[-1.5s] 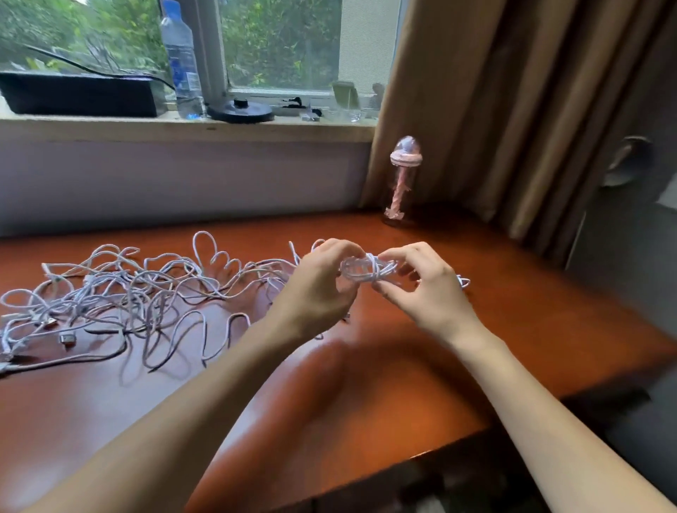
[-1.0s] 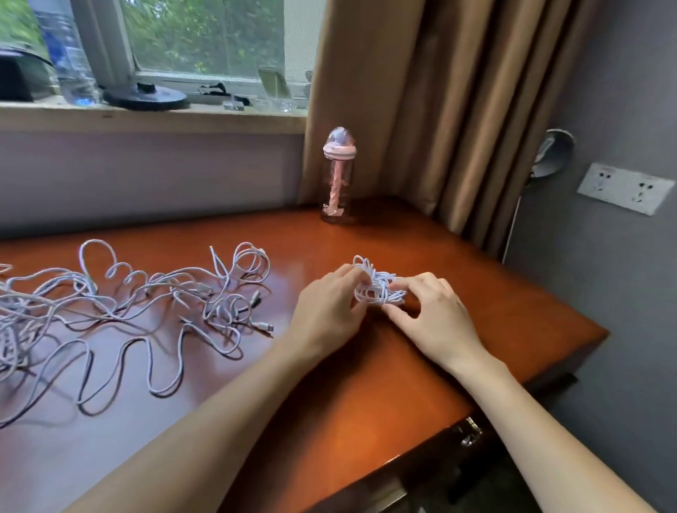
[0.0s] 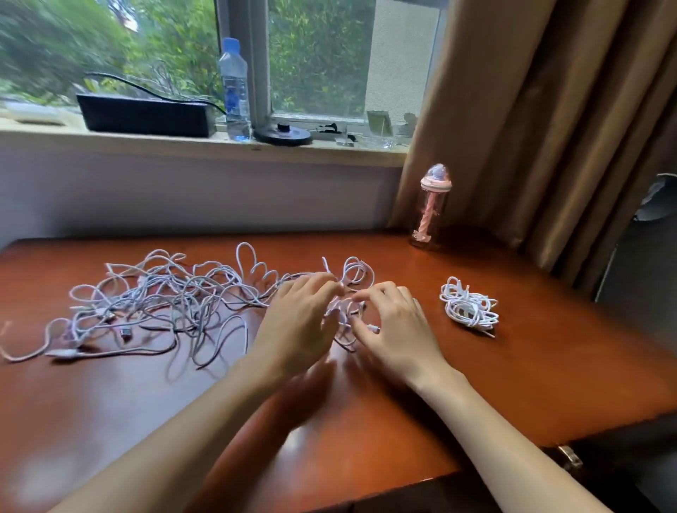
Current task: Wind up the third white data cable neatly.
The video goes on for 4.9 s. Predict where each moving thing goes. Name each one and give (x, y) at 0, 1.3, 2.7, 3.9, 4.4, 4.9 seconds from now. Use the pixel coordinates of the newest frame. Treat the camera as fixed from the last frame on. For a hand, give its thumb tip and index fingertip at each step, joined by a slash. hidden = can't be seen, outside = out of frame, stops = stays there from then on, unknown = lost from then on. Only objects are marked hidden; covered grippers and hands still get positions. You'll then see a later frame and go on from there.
white data cable: (254, 312) (263, 321) (277, 230) (287, 206) (263, 215) (251, 231)
left hand: (333, 315)/(339, 295) (227, 338)/(250, 316) (257, 197)/(273, 205) (259, 210)/(264, 224) (210, 254)/(194, 274) (187, 228)/(185, 262)
right hand: (351, 318)/(354, 301) (268, 317)/(256, 317) (252, 289)/(243, 243) (295, 210)/(288, 151) (310, 201)/(291, 207) (294, 253)/(279, 232)

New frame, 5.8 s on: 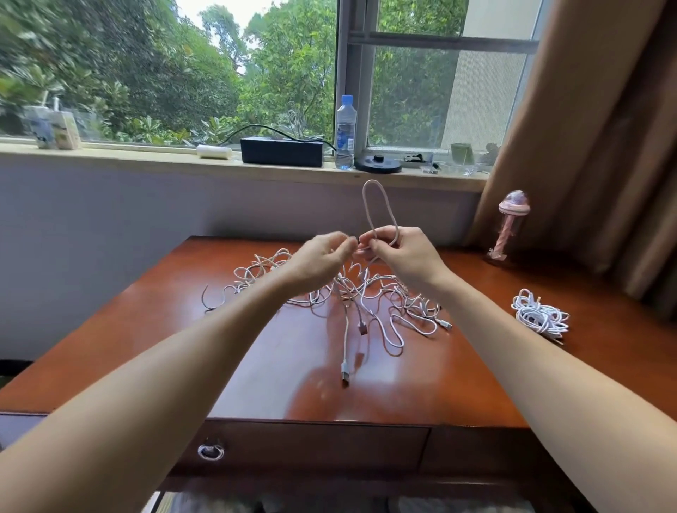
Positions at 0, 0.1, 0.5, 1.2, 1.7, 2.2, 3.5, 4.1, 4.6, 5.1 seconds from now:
white data cable: (372, 227) (376, 227) (386, 238) (429, 238) (430, 245) (390, 239) (337, 271) (330, 271) (343, 264) (332, 244)
left hand: (356, 241)/(358, 252) (348, 265)/(351, 258) (342, 279)/(346, 270) (313, 285)/(302, 296) (306, 291)/(302, 288) (365, 270)/(370, 278) (328, 254)/(326, 253) (314, 251)/(315, 253) (340, 255)/(348, 266) (338, 231)/(340, 235)
right hand: (370, 242)/(362, 244) (374, 241)/(365, 243) (390, 246)/(379, 250) (431, 244)/(420, 242) (432, 252)/(421, 249) (398, 238)/(389, 235) (344, 271)/(336, 262) (353, 275)/(348, 277) (361, 266)/(353, 247) (344, 266)/(343, 279)

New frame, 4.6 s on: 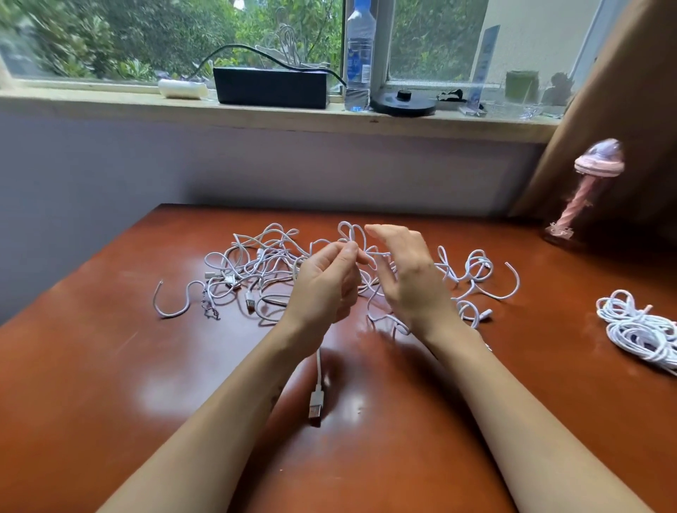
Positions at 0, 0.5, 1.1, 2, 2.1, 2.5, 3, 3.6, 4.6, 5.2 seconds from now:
white data cable: (358, 257) (341, 228) (332, 221) (357, 241) (362, 243) (377, 248) (364, 229) (321, 257) (339, 257) (346, 260)
left hand: (352, 245)/(365, 263) (351, 210)/(353, 217) (337, 188)/(331, 150) (365, 251)/(356, 271) (367, 256)/(364, 275) (379, 272)/(399, 280) (346, 229)/(385, 248) (306, 211)/(324, 192) (335, 250)/(340, 248) (352, 263)/(324, 284)
right hand: (382, 257)/(371, 229) (359, 262)/(356, 278) (355, 258)/(350, 233) (376, 236)/(378, 219) (378, 235)/(386, 216) (385, 234)/(397, 227) (386, 238)/(371, 236) (345, 288)/(347, 296) (388, 251)/(385, 244) (392, 253)/(392, 256)

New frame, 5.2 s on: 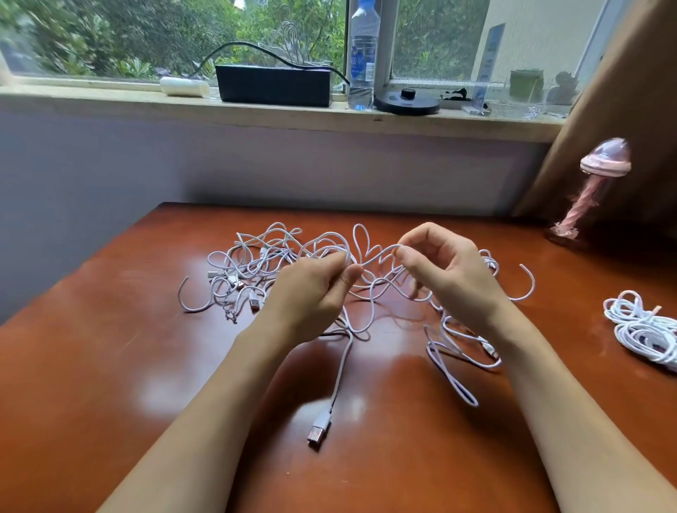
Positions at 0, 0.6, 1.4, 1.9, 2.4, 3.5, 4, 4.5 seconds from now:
white data cable: (352, 259) (386, 264) (317, 236) (333, 245) (372, 261) (327, 237) (339, 246) (339, 253)
left hand: (358, 262)/(330, 283) (397, 283)/(409, 288) (331, 240)/(326, 203) (331, 257)/(345, 232) (373, 276)/(370, 297) (341, 238)/(346, 209) (344, 265)/(355, 231) (343, 267)/(344, 272)
right hand: (399, 252)/(399, 255) (415, 236)/(408, 239) (367, 320)/(351, 288) (373, 275)/(371, 281) (405, 243)/(405, 240) (367, 296)/(360, 296) (382, 293)/(370, 282) (384, 279)/(395, 274)

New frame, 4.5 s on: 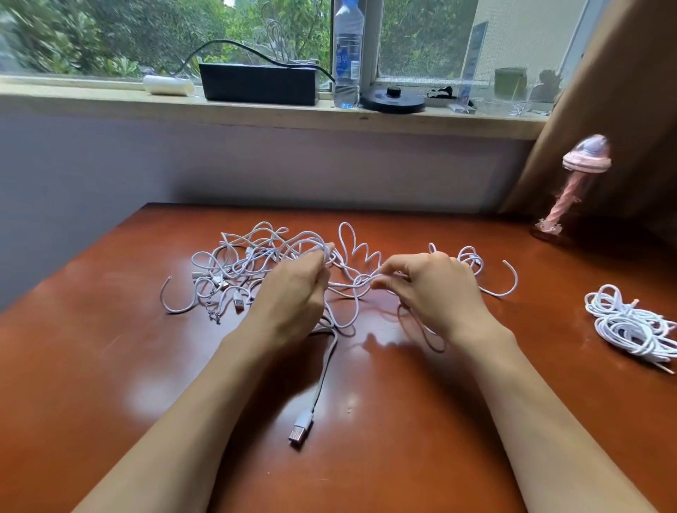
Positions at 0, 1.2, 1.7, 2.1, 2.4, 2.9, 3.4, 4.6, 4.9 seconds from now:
white data cable: (323, 252) (316, 235) (331, 249) (354, 264) (357, 266) (349, 252) (313, 231) (357, 286) (348, 263)
left hand: (326, 266)/(328, 270) (331, 239)/(346, 219) (336, 272)/(343, 269) (357, 270)/(354, 293) (361, 271)/(373, 292) (366, 257)/(385, 243) (330, 242)/(331, 212) (345, 282)/(365, 320) (347, 243)/(368, 272)
right hand: (367, 277)/(379, 271) (365, 282)/(352, 265) (354, 280)/(351, 286) (366, 259)/(378, 252) (380, 248)/(387, 236) (378, 268)/(363, 273) (354, 310)/(343, 313) (390, 254)/(374, 253) (377, 270)/(363, 262)

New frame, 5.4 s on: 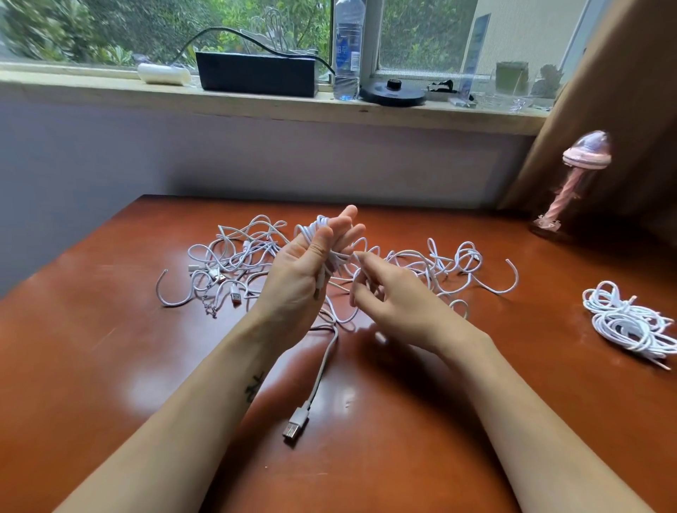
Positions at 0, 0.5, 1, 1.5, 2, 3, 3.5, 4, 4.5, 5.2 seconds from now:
white data cable: (322, 237) (309, 228) (318, 234) (328, 252) (335, 258) (327, 247) (347, 264) (346, 281) (353, 277) (363, 266)
left hand: (329, 226)/(352, 220) (328, 236)/(330, 207) (331, 247)/(338, 226) (338, 262)/(342, 276) (347, 272)/(341, 296) (336, 245)/(344, 271) (352, 263)/(351, 287) (349, 282)/(335, 302) (357, 262)/(361, 297) (366, 262)/(361, 263)
right hand: (357, 285)/(347, 274) (354, 270)/(349, 284) (364, 249)/(357, 252) (400, 225)/(400, 228) (397, 231)/(398, 236) (383, 261)/(370, 235) (374, 265)/(354, 236) (358, 294)/(349, 272) (366, 277)/(357, 269) (379, 261)/(369, 262)

